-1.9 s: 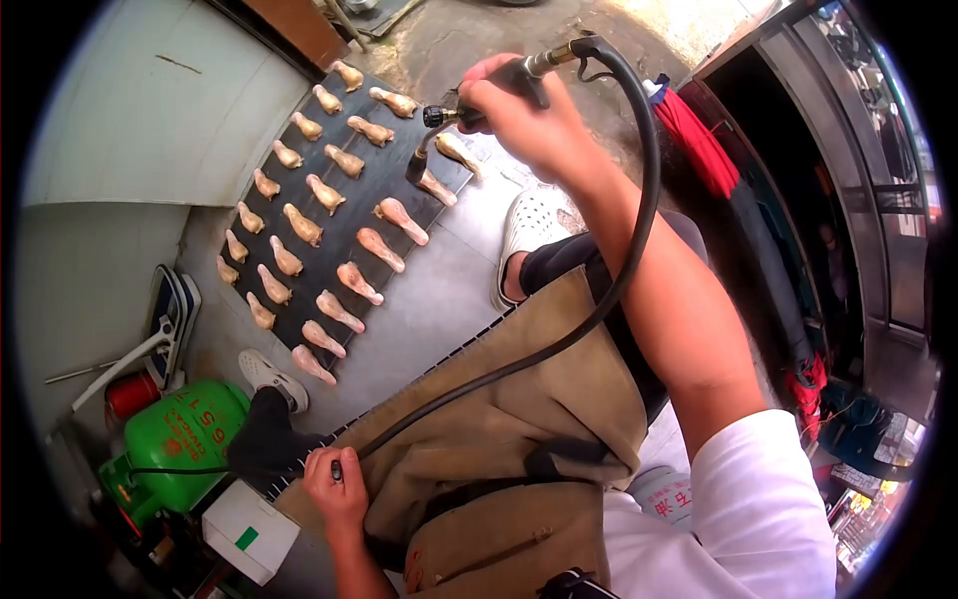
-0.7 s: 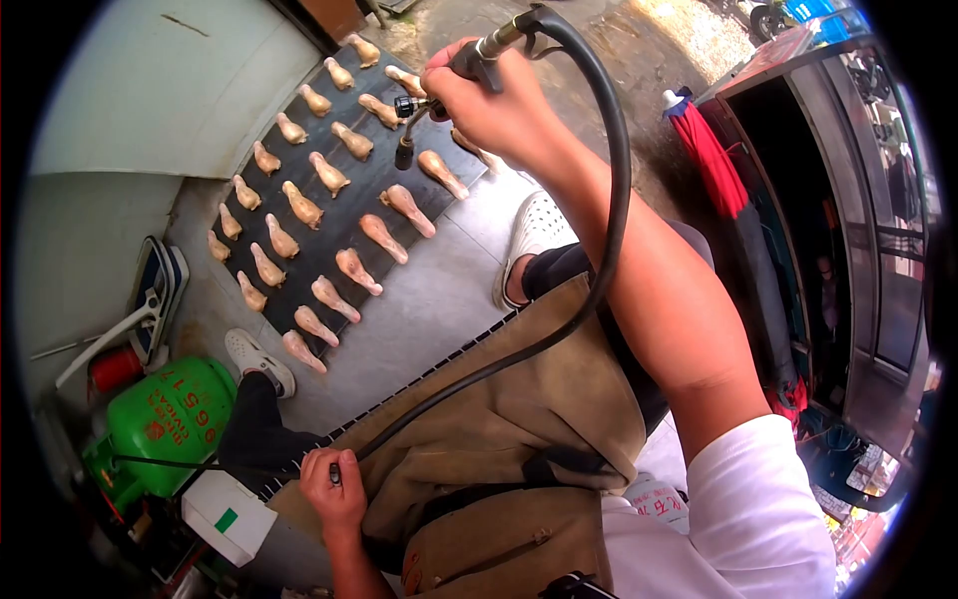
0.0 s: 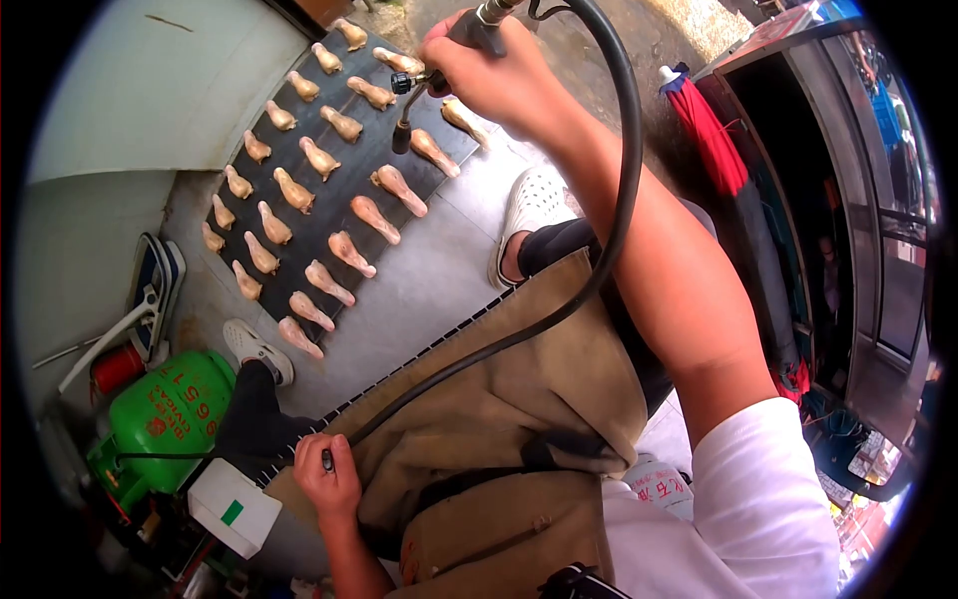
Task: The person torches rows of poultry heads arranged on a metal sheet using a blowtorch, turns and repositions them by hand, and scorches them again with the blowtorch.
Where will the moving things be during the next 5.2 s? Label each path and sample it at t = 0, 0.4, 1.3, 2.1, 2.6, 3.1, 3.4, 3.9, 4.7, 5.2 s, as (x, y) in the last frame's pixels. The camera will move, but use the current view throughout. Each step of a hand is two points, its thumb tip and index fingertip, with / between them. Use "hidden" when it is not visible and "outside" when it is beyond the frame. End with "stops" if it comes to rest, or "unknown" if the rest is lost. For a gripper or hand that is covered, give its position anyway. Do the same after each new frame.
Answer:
gas blowtorch: (461, 45) (462, 46) (473, 55) (400, 102) (386, 89) (398, 90) (416, 99) (413, 106) (402, 154) (347, 178)
black gas hose: (512, 340) (513, 341) (519, 345) (491, 362) (485, 355) (491, 353) (497, 355) (503, 358) (481, 386) (459, 387)
small dark lighter: (328, 460) (328, 461) (328, 465) (328, 474) (329, 474) (330, 474) (329, 474) (329, 479) (332, 489) (330, 490)
left hand: (337, 439)/(336, 445) (337, 441)/(335, 446) (337, 442)/(334, 450) (336, 450)/(332, 459) (336, 450)/(332, 460) (337, 452)/(337, 461) (337, 450)/(337, 460) (337, 456)/(336, 463) (339, 467)/(335, 476) (336, 467)/(332, 477)
right hand: (433, 46)/(437, 61) (435, 52)/(446, 71) (444, 47)/(443, 68) (373, 96)/(375, 101) (355, 84)/(358, 98) (365, 89)/(372, 85) (380, 103)/(387, 100) (377, 108)/(383, 107) (375, 138)/(382, 131) (322, 173)/(330, 172)

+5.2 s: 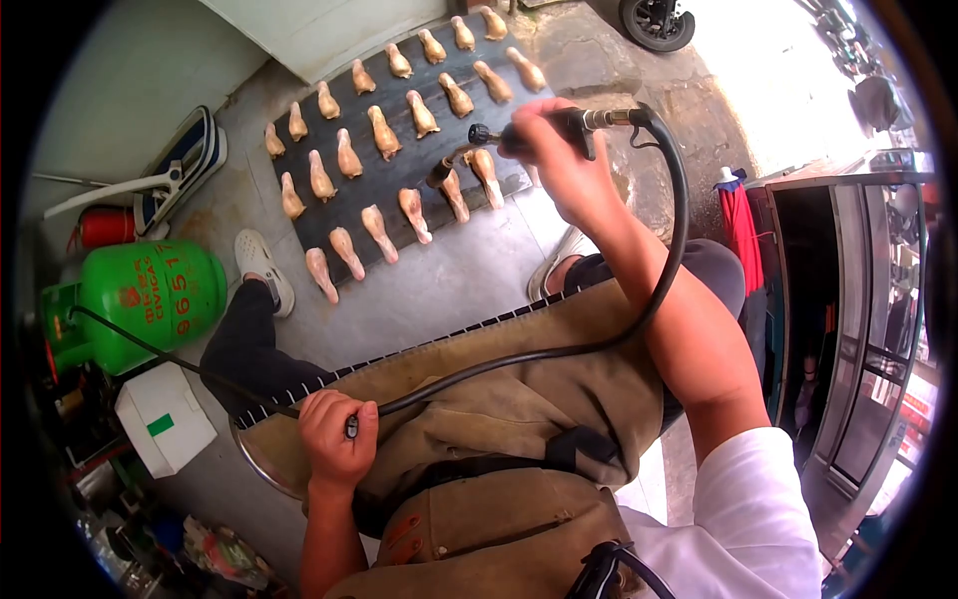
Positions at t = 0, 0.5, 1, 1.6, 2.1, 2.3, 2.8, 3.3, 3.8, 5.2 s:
gas blowtorch: (536, 132) (514, 115) (536, 147) (532, 158) (480, 164) (464, 166) (443, 152) (440, 149) (446, 155) (383, 192)
black gas hose: (539, 353) (530, 350) (540, 352) (532, 355) (509, 355) (502, 354) (491, 352) (492, 350) (497, 347) (456, 355)
small dark lighter: (352, 427) (347, 429) (350, 427) (350, 429) (346, 430) (344, 430) (339, 433) (338, 434) stops
left hand: (370, 402)/(360, 412) (365, 405)/(356, 413) (369, 402)/(359, 411) (369, 405)/(358, 415) (362, 406)/(352, 419) (360, 407)/(349, 421) (354, 411)/(343, 421) (354, 411)/(344, 421) (353, 412)/(345, 422) (344, 416)/(336, 429)
right hand: (521, 115)/(518, 119) (492, 101)/(493, 99) (520, 129)/(515, 129) (523, 144)/(518, 140) (467, 155)/(463, 151) (452, 156)/(449, 152) (426, 137)/(429, 138) (419, 136)/(423, 134) (428, 143)/(431, 142) (366, 185)/(370, 180)

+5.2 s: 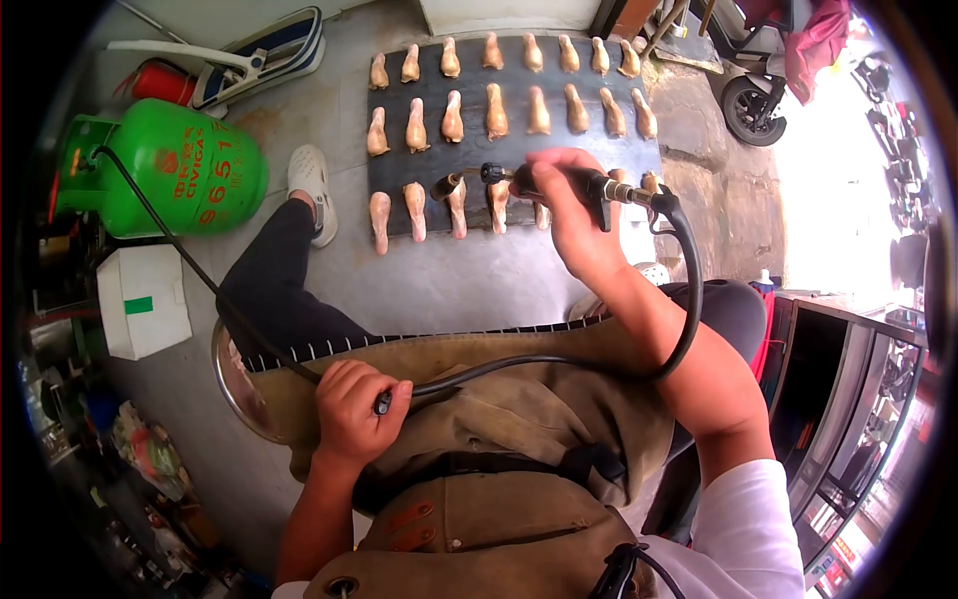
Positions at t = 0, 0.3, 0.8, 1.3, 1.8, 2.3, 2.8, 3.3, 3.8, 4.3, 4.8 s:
gas blowtorch: (548, 180) (539, 174) (534, 155) (534, 154) (532, 168) (534, 179) (524, 184) (463, 193) (459, 204) (422, 261) (431, 289)
black gas hose: (551, 358) (544, 357) (540, 356) (541, 356) (540, 358) (541, 360) (537, 362) (505, 357) (504, 367) (451, 399) (435, 384)
small dark lighter: (383, 403) (380, 403) (377, 406) (374, 407) (374, 408) (372, 410) (371, 413) (358, 413) (357, 422) (366, 434) (381, 385)
left hand: (406, 383)/(391, 393) (403, 383)/(386, 394) (399, 385)/(383, 398) (399, 387)/(383, 398) (398, 389)/(382, 400) (397, 390)/(381, 402) (394, 394)/(379, 406) (379, 393)/(364, 407) (377, 402)/(362, 416) (377, 418)/(359, 434) (395, 377)/(372, 392)
right hand: (539, 166)/(536, 161) (529, 158)/(526, 154) (525, 137)/(524, 137) (524, 137)/(522, 138) (522, 154)/(520, 150) (520, 164)/(519, 161) (513, 167)/(511, 163) (447, 181)/(450, 175) (442, 194)/(445, 183) (394, 264)/(391, 246) (429, 299)/(424, 284)

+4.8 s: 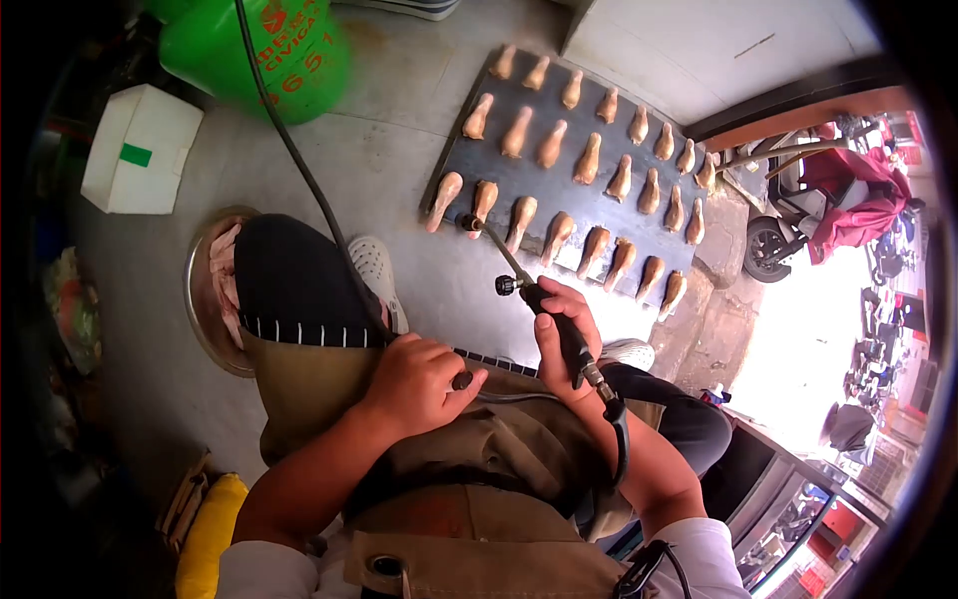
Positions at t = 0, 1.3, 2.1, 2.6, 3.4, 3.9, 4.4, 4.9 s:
gas blowtorch: (548, 311) (579, 303) (585, 291) (588, 296) (588, 286) (608, 333) (521, 446) (515, 466)
black gas hose: (524, 397) (511, 427) (508, 418) (506, 416) (502, 416) (507, 422) (448, 375) (416, 423)
small dark lighter: (463, 380) (409, 397) (395, 391) (393, 388) (392, 389) (405, 387) (476, 416) (457, 418)
left hand: (481, 377)/(449, 384) (429, 398)/(406, 401) (417, 391)/(395, 391) (416, 390)/(395, 387) (411, 392)/(391, 388) (421, 391)/(402, 388) (513, 416)/(505, 420) (495, 415)/(490, 416)
right hand: (539, 318)/(545, 305) (578, 292)/(580, 282) (581, 277)/(583, 269) (583, 280)/(583, 273) (583, 271)/(579, 266) (611, 329)/(611, 302) (498, 464)/(523, 458) (492, 489)/(518, 483)

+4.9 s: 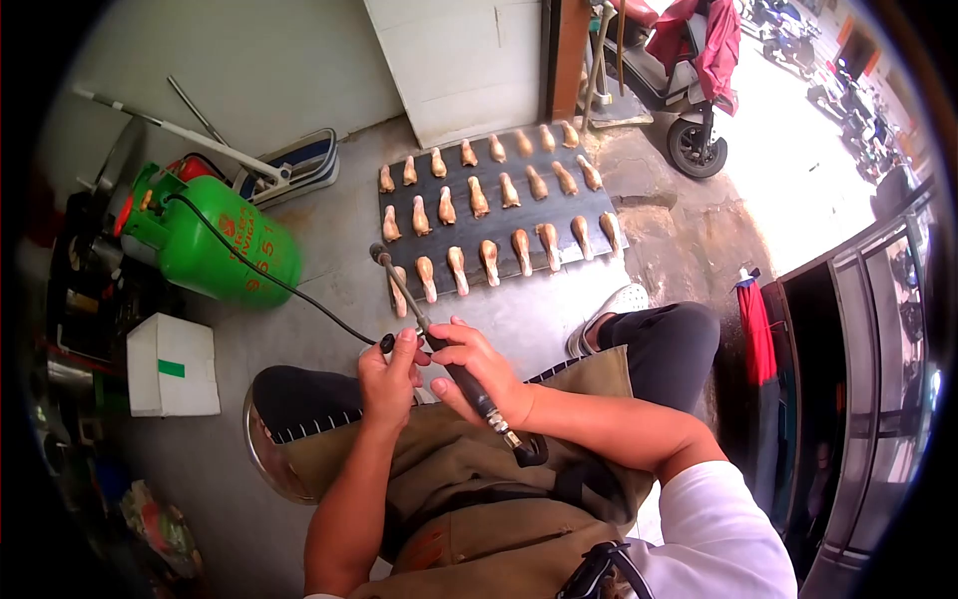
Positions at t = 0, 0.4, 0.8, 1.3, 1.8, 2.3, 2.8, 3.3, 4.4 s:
gas blowtorch: (449, 362) (446, 368) (413, 347) (369, 267) (370, 243) (377, 257) (355, 250) (368, 243) (383, 254)
black gas hose: (322, 308) (300, 313) (302, 323) (432, 281) (449, 263) (448, 269) (442, 296) (449, 281) (450, 263)
small dark lighter: (388, 344) (379, 349) (392, 335) (358, 265) hidden hidden hidden hidden hidden
poultry head with neck: (548, 244) (548, 244) (548, 244) (548, 244) (548, 244) (548, 244) (548, 244) (548, 244) (552, 220)
left hand: (406, 326)/(419, 342) (397, 334)/(412, 348) (410, 323)/(432, 322) (383, 267)/(377, 271) (385, 266)/(391, 265) (393, 278)/(396, 279) (346, 291)/(378, 301) (374, 280)/(391, 292) (404, 276)/(397, 274)
right hand: (435, 383)/(436, 357) (429, 385)/(429, 362) (406, 387)/(405, 325) (616, 206)/(624, 209) (617, 219)/(624, 217) (609, 217)/(619, 217) (582, 230)/(590, 222) (583, 227)/(588, 216) (555, 230)/(556, 223)

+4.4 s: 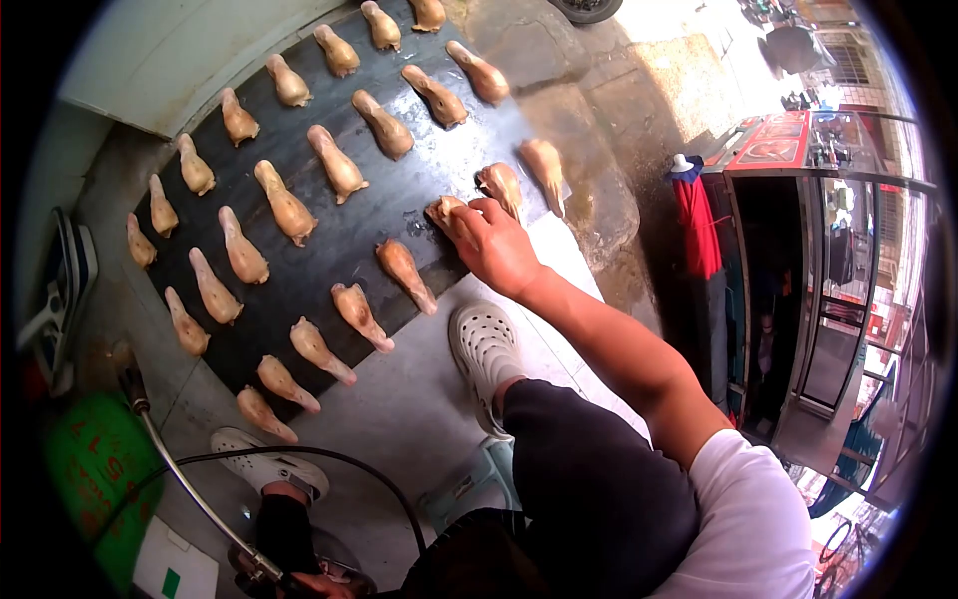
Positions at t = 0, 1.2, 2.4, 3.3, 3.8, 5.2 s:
gas blowtorch: (272, 571) outside outside outside outside outside
black gas hose: (337, 457) (274, 541) (252, 570) (255, 565) (256, 568) (248, 557)
poultry head with neck: (452, 220) (433, 236) (418, 289) stops
poultry head with neck: (361, 316) (361, 316) (370, 300) (371, 277) stops
poultry head with neck: (320, 349) (320, 349) (320, 349) (313, 346) (312, 375) (293, 388)
poultry head with neck: (286, 383) (286, 383) (286, 383) (286, 383) (286, 383) (273, 409)
left hand: (340, 593)/(321, 582) outside outside outside outside outside
right hand: (461, 233)/(459, 219) (412, 263)/(417, 223) (354, 304)/(363, 273) (312, 347)/(314, 315) (298, 361)/(301, 331) (253, 422)/(246, 385)

